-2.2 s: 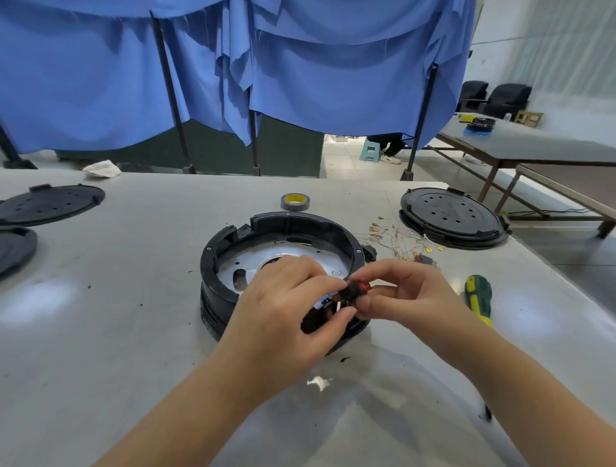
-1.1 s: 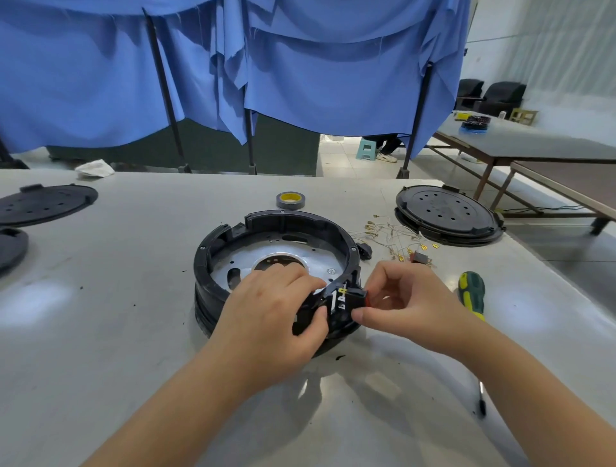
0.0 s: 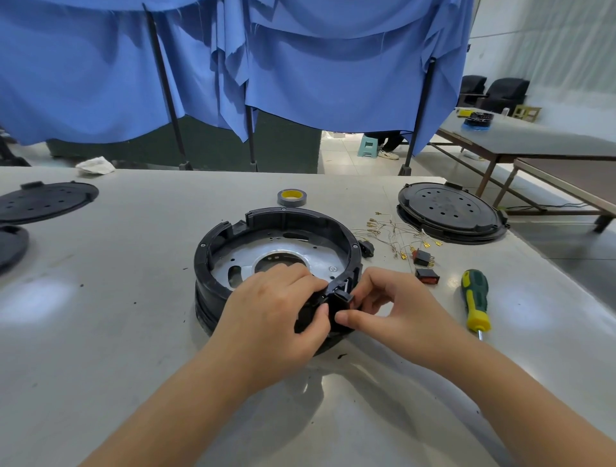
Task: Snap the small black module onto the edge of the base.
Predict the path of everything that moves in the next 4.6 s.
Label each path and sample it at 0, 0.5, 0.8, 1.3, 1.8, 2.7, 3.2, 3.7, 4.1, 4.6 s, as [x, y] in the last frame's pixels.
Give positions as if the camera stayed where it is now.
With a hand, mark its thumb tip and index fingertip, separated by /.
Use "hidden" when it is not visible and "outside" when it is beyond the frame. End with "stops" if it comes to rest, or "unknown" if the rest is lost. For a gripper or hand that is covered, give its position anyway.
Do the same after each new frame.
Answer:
small black switch with red rocker: [427, 276] [427, 276] [427, 276] [427, 276] [427, 276] [427, 276] [427, 276] [424, 275] [423, 274] [388, 282]
left hand: [326, 305]/[324, 297] [326, 305]/[325, 297] [326, 305]/[325, 297] [329, 303]/[326, 295] [342, 304]/[328, 297] [339, 296]/[335, 303] [339, 295]/[340, 297] [338, 294]/[327, 299] stops
right hand: [336, 315]/[352, 308] [334, 314]/[350, 310] [333, 311]/[351, 310] [330, 318]/[344, 306] [334, 321]/[327, 274] [320, 319]/[327, 288] [332, 310]/[327, 284] [366, 272]/[359, 247] [416, 274]/[420, 268] [390, 268]/[387, 268]

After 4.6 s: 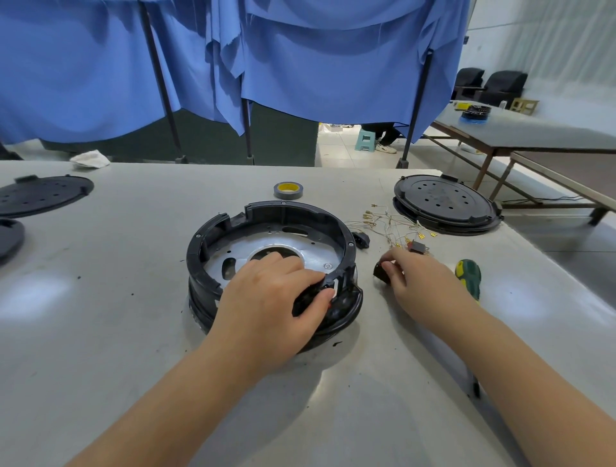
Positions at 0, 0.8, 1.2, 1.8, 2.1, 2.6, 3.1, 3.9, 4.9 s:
small black switch with red rocker: [383, 272] [378, 252] [343, 282] [330, 289] [329, 287] [326, 288] [325, 286] [326, 290] [326, 296]
left hand: [330, 285]/[321, 286] [329, 284]/[321, 284] [321, 280]/[314, 278] [320, 280]/[312, 279] [320, 280]/[311, 280] [320, 279]/[313, 280] [320, 280]/[311, 282] [334, 284]/[307, 293] [326, 283]/[306, 289]
right hand: [385, 259]/[382, 258] [387, 242]/[364, 240] [351, 275]/[343, 268] [338, 291]/[340, 287] [339, 289]/[338, 288] [335, 289]/[329, 283] [329, 289]/[332, 276] [331, 297]/[323, 267] [348, 270]/[340, 252]

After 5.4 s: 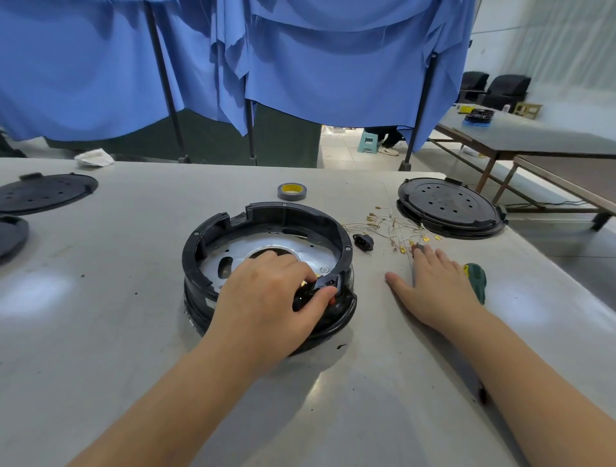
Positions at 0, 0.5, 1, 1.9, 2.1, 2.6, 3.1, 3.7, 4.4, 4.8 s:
small black switch with red rocker: [418, 249] [400, 284] [401, 290] [349, 277] [343, 277] [350, 275] [350, 287] [343, 289] stops
left hand: [333, 286]/[311, 291] [333, 285]/[311, 291] [332, 286]/[312, 291] [340, 283]/[323, 269] [336, 285]/[329, 279] [331, 290]/[324, 256] [326, 299]/[321, 285] stops
right hand: [388, 269]/[417, 243] [407, 267]/[395, 256] [382, 293]/[378, 286] [351, 280]/[353, 245] [348, 284]/[346, 251] [350, 279]/[353, 259] [354, 291]/[359, 279] [348, 294]/[353, 282] [345, 293]/[337, 273] [345, 291]/[339, 280]

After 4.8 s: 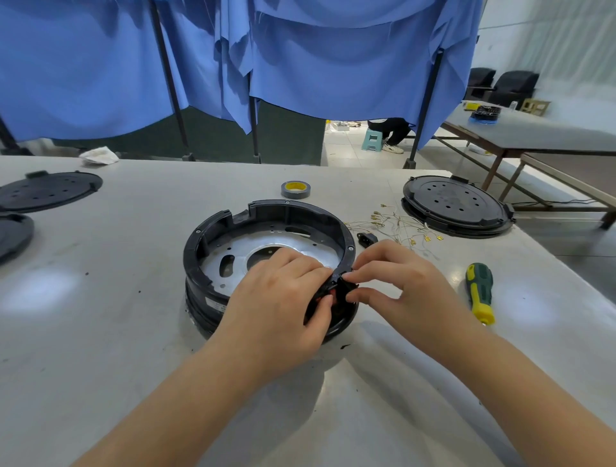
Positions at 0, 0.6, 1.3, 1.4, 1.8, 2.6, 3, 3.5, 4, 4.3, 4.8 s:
round black base with metal plate: [270, 274] [271, 279] [268, 283] [268, 284] [269, 286] [280, 283] [276, 289] [286, 277] [267, 284] [275, 285] [279, 295]
small black switch with red rocker: [333, 298] [331, 303] hidden hidden hidden hidden [289, 333] [208, 289] hidden hidden hidden
small black switch with red rocker: [346, 291] [347, 299] [345, 298] [346, 297] [342, 298] [322, 317] [310, 330] [221, 298] [187, 291] hidden hidden
left hand: [329, 296]/[328, 284] [326, 302]/[329, 291] [343, 293]/[312, 304] [341, 293]/[311, 304] [341, 293]/[315, 300] [331, 284]/[302, 305] [312, 265]/[283, 295] [348, 299]/[333, 297] [335, 301]/[285, 311] [357, 323]/[330, 290] [339, 325]/[291, 327]
right hand: [349, 291]/[343, 279] [348, 301]/[336, 263] [336, 310]/[332, 280] [335, 307]/[332, 280] [336, 307]/[333, 275] [352, 281]/[341, 259] [361, 288]/[346, 272] [338, 295]/[331, 272] [346, 292]/[338, 270] [327, 313]/[328, 294] [349, 291]/[345, 298]

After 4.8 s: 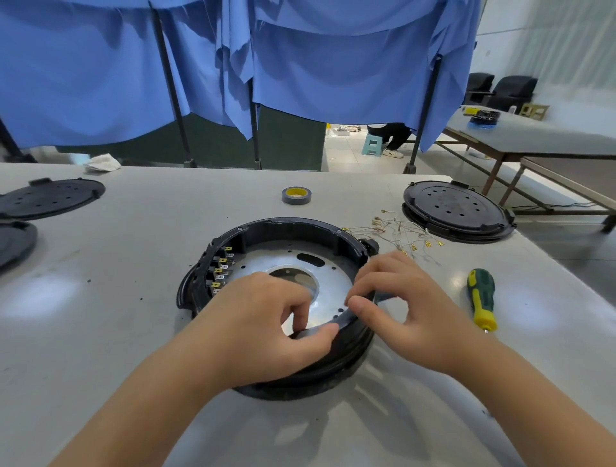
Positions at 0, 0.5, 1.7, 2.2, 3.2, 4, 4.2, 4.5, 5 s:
black power socket module: [371, 247] [371, 247] [370, 235] [380, 245] [381, 242] [367, 254] [364, 264] [369, 257] [365, 258]
left hand: [341, 333]/[293, 334] [359, 332]/[318, 335] [350, 316]/[322, 321] [381, 274]/[370, 225] [379, 247]/[371, 234] [369, 274]/[372, 236] [374, 287]/[381, 253] [381, 282]/[386, 232] [361, 258]/[368, 242]
right hand: [350, 299]/[346, 306] [385, 265]/[373, 257] [372, 231]/[369, 226] [391, 240]/[361, 242] [385, 248]/[377, 230] [372, 258]/[366, 245] [367, 264]/[369, 261] [377, 255]/[373, 258] [374, 263]/[368, 262]

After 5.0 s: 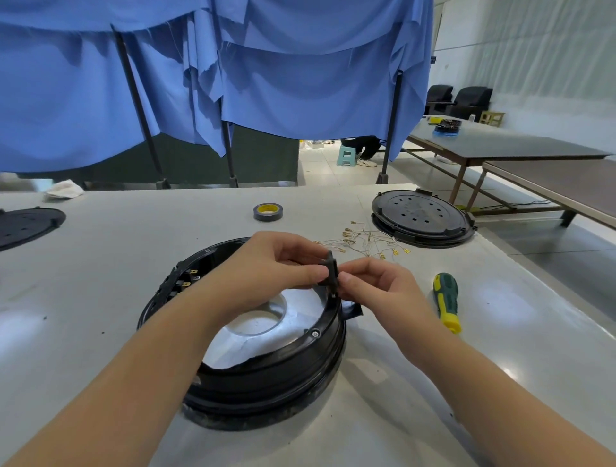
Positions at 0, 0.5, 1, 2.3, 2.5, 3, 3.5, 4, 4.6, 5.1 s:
black power socket module: [329, 272] [322, 268] [327, 277] [328, 281] [328, 262] [333, 267] [326, 275] [329, 282] stops
left hand: [325, 273]/[332, 256] [317, 265]/[327, 262] [326, 269]/[330, 267] [325, 273]/[331, 275] [325, 262]/[329, 253] [318, 260]/[328, 259] [337, 262]/[337, 276] [339, 272]/[335, 281] [339, 276]/[327, 276] [336, 282]/[325, 273]
right hand: [340, 277]/[333, 275] [356, 265]/[345, 255] [344, 271]/[332, 253] [353, 268]/[336, 268] [338, 270]/[331, 268] [338, 279]/[335, 258] [339, 284]/[333, 261] [351, 282]/[334, 266] [346, 275]/[331, 261] [333, 281]/[323, 253]

